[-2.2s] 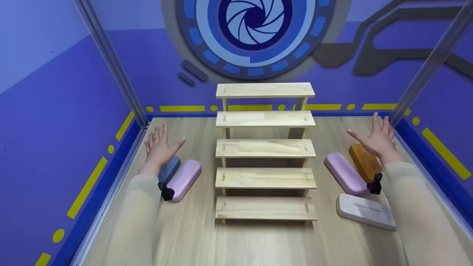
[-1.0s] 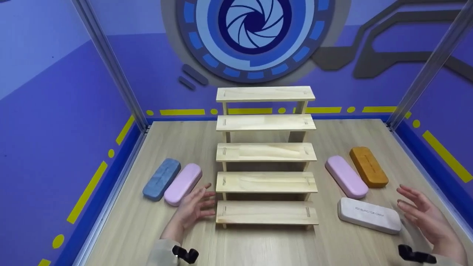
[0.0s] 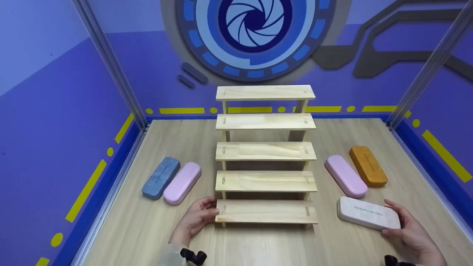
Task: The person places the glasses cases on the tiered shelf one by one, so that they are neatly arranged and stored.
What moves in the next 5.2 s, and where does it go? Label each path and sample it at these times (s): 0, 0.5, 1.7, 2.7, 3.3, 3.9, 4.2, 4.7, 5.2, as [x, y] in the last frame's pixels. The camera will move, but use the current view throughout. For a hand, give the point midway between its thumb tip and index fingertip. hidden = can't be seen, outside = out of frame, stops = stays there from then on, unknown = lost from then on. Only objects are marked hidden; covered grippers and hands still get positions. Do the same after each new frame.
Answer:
white glasses case: [368, 214] [368, 214] [376, 202] [367, 161] [349, 132] [323, 101] [312, 91] [292, 80] [275, 83]
right hand: [385, 216] [385, 220] [397, 208] [391, 169] [372, 138] [347, 106] [334, 94] [314, 80] [295, 81]

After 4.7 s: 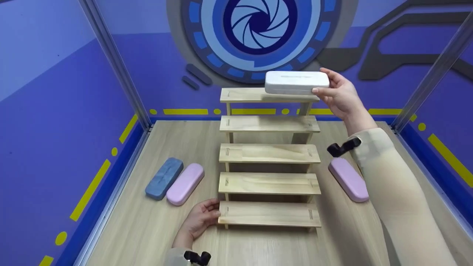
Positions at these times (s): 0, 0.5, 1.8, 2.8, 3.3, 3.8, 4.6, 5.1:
white glasses case: [296, 82] [280, 85] [275, 88] stops
right hand: [318, 83] [300, 84] [296, 88] [299, 89] [308, 88] [325, 91] [343, 111] [359, 129]

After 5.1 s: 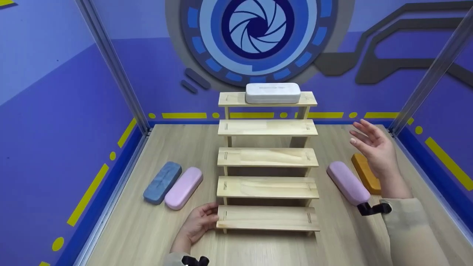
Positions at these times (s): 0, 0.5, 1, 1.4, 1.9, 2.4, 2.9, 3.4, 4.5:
pink glasses case: [348, 183] [348, 183] [348, 183] [348, 183] [348, 183] [348, 181] [348, 181] [351, 182] [362, 166]
right hand: [357, 133] [367, 153] [369, 171] [371, 182] [363, 189] [358, 193] [359, 194] [365, 192] [377, 179]

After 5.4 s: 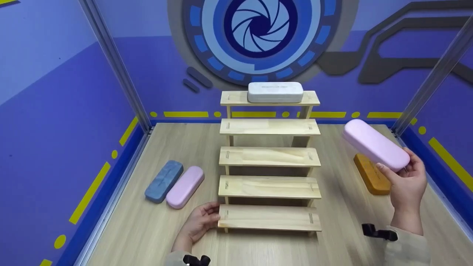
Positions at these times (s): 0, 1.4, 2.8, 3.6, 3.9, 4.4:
pink glasses case: [375, 145] [312, 123] [277, 121] stops
right hand: [391, 159] [331, 131] [295, 123] [293, 124] [294, 124] [300, 126]

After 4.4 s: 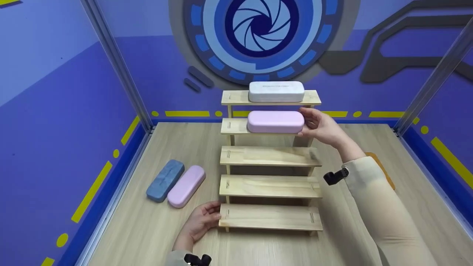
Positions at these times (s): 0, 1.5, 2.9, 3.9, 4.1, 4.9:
right hand: [301, 125] [357, 138] [393, 173] [382, 184] [384, 183] [391, 175]

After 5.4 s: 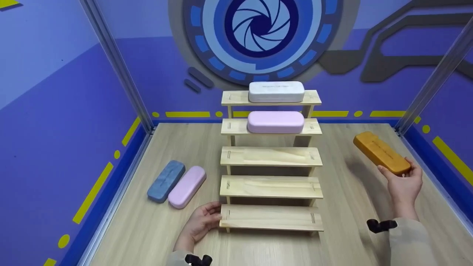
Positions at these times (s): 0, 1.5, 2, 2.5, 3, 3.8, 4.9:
orange glasses case: [381, 153] [348, 136] [318, 141] [290, 147] [277, 151] stops
right hand: [393, 164] [368, 148] [338, 149] [309, 152] [295, 153] stops

